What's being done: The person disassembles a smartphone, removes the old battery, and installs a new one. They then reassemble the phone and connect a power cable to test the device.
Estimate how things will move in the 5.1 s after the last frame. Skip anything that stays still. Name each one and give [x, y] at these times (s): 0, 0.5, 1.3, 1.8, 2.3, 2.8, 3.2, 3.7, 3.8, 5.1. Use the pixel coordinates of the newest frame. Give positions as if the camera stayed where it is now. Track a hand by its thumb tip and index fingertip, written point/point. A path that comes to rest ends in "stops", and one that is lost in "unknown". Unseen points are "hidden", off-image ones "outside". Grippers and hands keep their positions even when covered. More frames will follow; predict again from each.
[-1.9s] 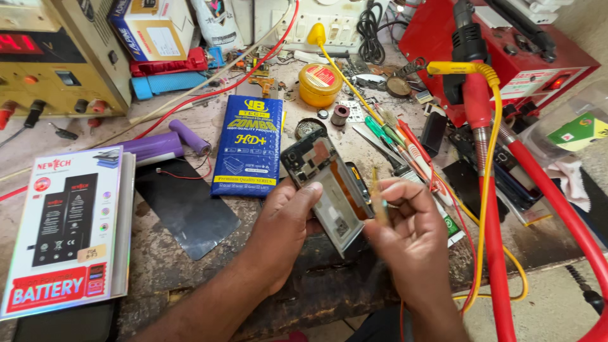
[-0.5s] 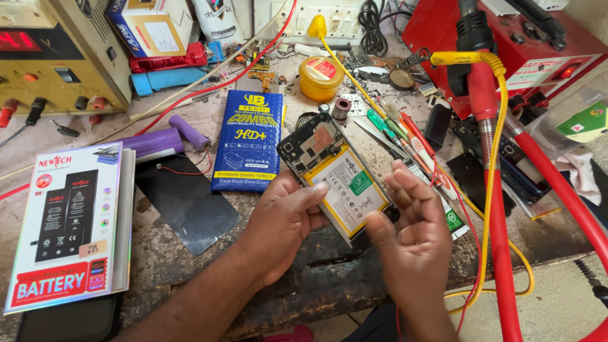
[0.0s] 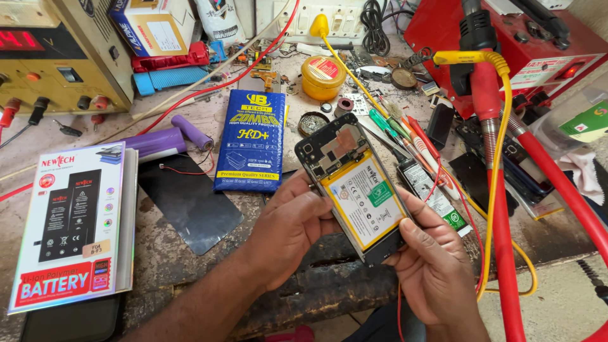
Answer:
opened black smartphone chassis: [353, 188] [357, 190] [369, 189] [368, 188] [367, 186] [367, 193] [366, 196] [377, 220] [380, 220] [389, 216]
yellow-edged battery with green tab: [364, 200] [369, 201] [380, 201] [380, 200] [379, 198] [378, 204] [375, 208] [381, 240] [382, 242] [387, 241]
left hand: [329, 196]/[350, 171] [348, 210]/[356, 183] [357, 216]/[363, 194] [359, 219]/[369, 200] [362, 217]/[366, 187] [359, 216]/[364, 193] [362, 225]/[363, 190] [373, 253]/[377, 216] [374, 254]/[377, 211] [373, 261]/[391, 201]
right hand: [409, 221]/[392, 192] [408, 217]/[400, 189] [408, 223]/[407, 184] [401, 223]/[410, 181] [400, 223]/[408, 188] [399, 224]/[398, 192] [395, 226]/[393, 195] [416, 209]/[413, 176] [409, 208]/[409, 176] [411, 212]/[409, 194]

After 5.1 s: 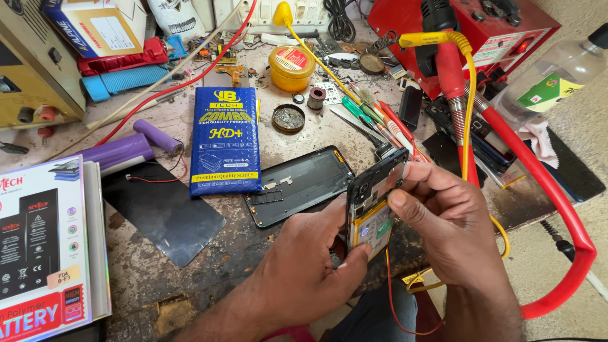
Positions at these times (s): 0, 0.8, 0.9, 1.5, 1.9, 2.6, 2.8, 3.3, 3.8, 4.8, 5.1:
opened black smartphone chassis: [374, 204] [378, 204] [381, 202] [390, 198] [394, 201] [395, 205] [398, 205] [361, 207] [213, 146] [333, 205] [333, 208]
yellow-edged battery with green tab: [374, 229] [374, 224] [378, 224] [383, 219] [384, 220] [386, 223] [389, 223] [369, 223] [224, 156] [339, 209] [336, 213]
blue IB Tech Combo pouch: [225, 141] [225, 141] [225, 141] [225, 141] [225, 141] [225, 141] [225, 141] [225, 141] [225, 141] [419, 185] [409, 190]
left hand: [363, 251]/[375, 189] [365, 250]/[376, 216] [366, 251]/[383, 202] [369, 248]/[372, 224] [366, 248]/[384, 194] [364, 248]/[376, 203] [366, 248]/[370, 197] [363, 229]/[365, 176] [203, 146]/[163, 103] [322, 200]/[304, 160] [323, 201]/[292, 155]
right hand: [394, 197]/[391, 180] [394, 203]/[393, 185] [393, 203]/[397, 189] [401, 210]/[401, 170] [400, 213]/[405, 182] [402, 216]/[406, 192] [402, 217]/[409, 190] [401, 187]/[401, 148] [268, 148]/[269, 119] [444, 201]/[443, 171] [429, 205]/[431, 174]

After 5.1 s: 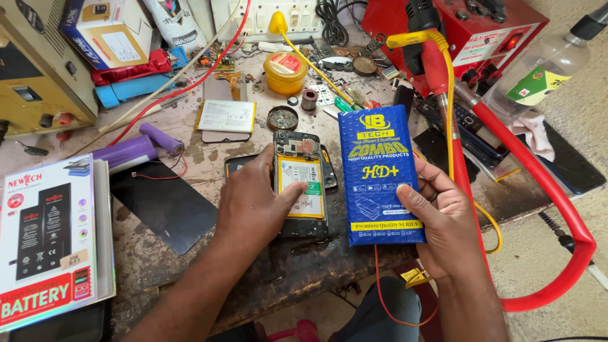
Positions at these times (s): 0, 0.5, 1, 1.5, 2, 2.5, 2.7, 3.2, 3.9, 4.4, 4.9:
opened black smartphone chassis: [301, 185] [303, 183] [306, 199] [311, 225] [311, 225] [311, 225] [311, 225] [311, 225] [311, 225] [297, 179] [302, 162]
yellow-edged battery with green tab: [301, 188] [304, 185] [309, 196] [318, 215] [318, 215] [318, 215] [318, 215] [318, 215] [318, 215] [298, 184] [303, 169]
blue IB Tech Combo pouch: [381, 175] [375, 172] [330, 159] [308, 167] [301, 178] [298, 166] [293, 165] [194, 148] [180, 178] stops
replacement screen with orange flex cable: hidden hidden hidden hidden hidden [372, 156] [372, 149] [363, 138] [303, 163] [412, 145] [386, 151]
left hand: [303, 187]/[276, 147] [297, 172]/[274, 148] [379, 192]/[285, 106] [321, 209]/[330, 119] [307, 214]/[338, 128] [296, 210]/[308, 118] [294, 209]/[302, 114] [244, 181]/[176, 70] [278, 152]/[293, 144] [340, 204]/[270, 143] [321, 189]/[273, 126]
right hand: [400, 188]/[404, 161] [395, 186]/[398, 158] [328, 213]/[355, 177] [398, 160]/[381, 151] [356, 181]/[343, 180] [381, 149]/[373, 152] [401, 137]/[389, 141] [434, 126]/[417, 127] [346, 183]/[356, 156] [390, 159]/[406, 147] [383, 157]/[384, 140]

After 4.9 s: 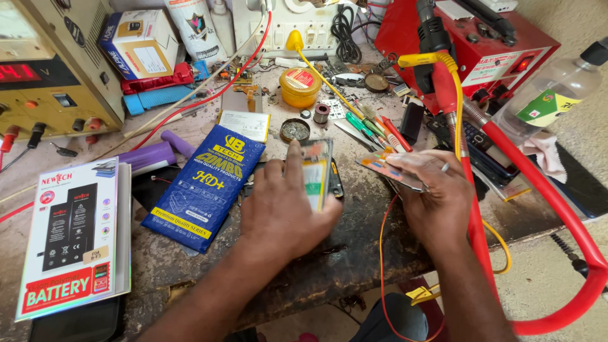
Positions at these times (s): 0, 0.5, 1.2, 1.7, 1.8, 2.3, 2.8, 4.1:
opened black smartphone chassis: [313, 176] [298, 158] [287, 157] [291, 174] [288, 173] [285, 168] [291, 154] [287, 163]
yellow-edged battery with green tab: [314, 183] hidden hidden [295, 183] [292, 182] [293, 185] hidden [300, 191]
replacement screen with orange flex cable: [394, 169] [359, 172] [321, 173] [328, 153] stops
left hand: [330, 202]/[286, 140] [265, 151]/[319, 139] [301, 158]/[285, 126] [253, 143]/[299, 143] [242, 141]/[309, 146] [258, 162]/[319, 151] [284, 201]/[310, 127] [256, 174]/[321, 155]
right hand: [391, 174]/[393, 157] [372, 182]/[351, 166] [361, 187]/[332, 165] [331, 191]/[325, 169] [328, 195]/[323, 171] [308, 199]/[313, 182] [319, 193]/[314, 203] [339, 183]/[338, 189]

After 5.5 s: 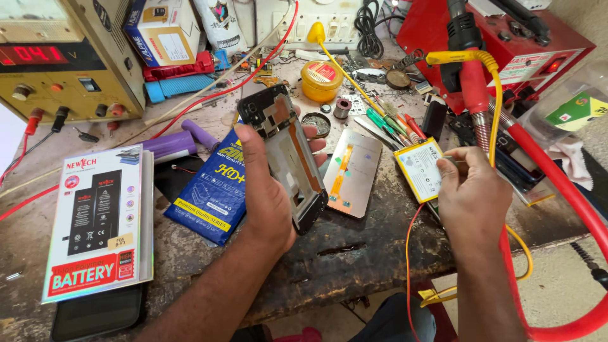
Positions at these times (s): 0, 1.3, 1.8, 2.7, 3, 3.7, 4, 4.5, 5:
opened black smartphone chassis: [285, 159] [302, 176] [313, 176] [301, 170] [306, 147] [301, 128] [306, 129] [324, 155] [336, 153]
replacement screen with orange flex cable: [351, 173] [354, 163] [396, 155] [414, 155] [486, 141] [388, 145] [379, 149] [346, 142] [350, 143]
left hand: [239, 136]/[296, 120] [283, 129]/[314, 153] [322, 146]/[329, 155] [267, 119]/[293, 144] [286, 134]/[275, 119] [286, 133]/[281, 104] [289, 134]/[284, 106] [324, 150]/[340, 132] [326, 149]/[342, 127]
right hand: [441, 160]/[449, 159] [358, 176]/[373, 143] [396, 173]/[390, 150] [450, 162]/[409, 132] [484, 185]/[493, 127] [368, 209]/[405, 162] [359, 209]/[402, 156] [327, 191]/[402, 128] [328, 190]/[400, 128]

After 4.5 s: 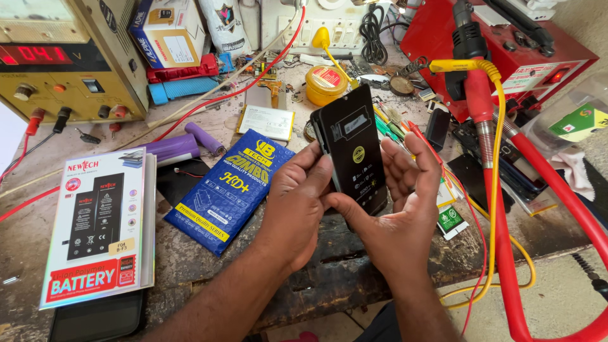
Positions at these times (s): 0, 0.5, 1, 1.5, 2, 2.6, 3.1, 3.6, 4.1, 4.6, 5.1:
opened black smartphone chassis: [328, 161] [340, 160] [343, 165] [338, 156] [336, 157] [335, 149] [334, 151] [332, 160] [334, 158] [349, 157] [346, 175]
replacement screen with orange flex cable: [353, 152] [355, 154] [347, 161] [339, 154] [336, 155] [329, 153] [329, 155] [328, 162] [329, 160] [353, 156] [343, 175]
left hand: [328, 158]/[344, 139] [330, 157]/[347, 134] [334, 158]/[337, 138] [328, 152]/[322, 130] [333, 162]/[317, 130] [343, 155]/[317, 125] [340, 156]/[315, 128] [339, 155]/[308, 133] [342, 155]/[298, 129] [346, 163]/[337, 120] [355, 169]/[331, 134]
right hand: [330, 198]/[408, 138] [331, 198]/[406, 138] [352, 199]/[399, 151] [373, 205]/[373, 199] [374, 203]/[371, 196] [369, 212]/[378, 196] [373, 216]/[381, 195] [372, 214]/[387, 190] [374, 204]/[382, 187] [394, 195]/[383, 182] [365, 218]/[352, 189]

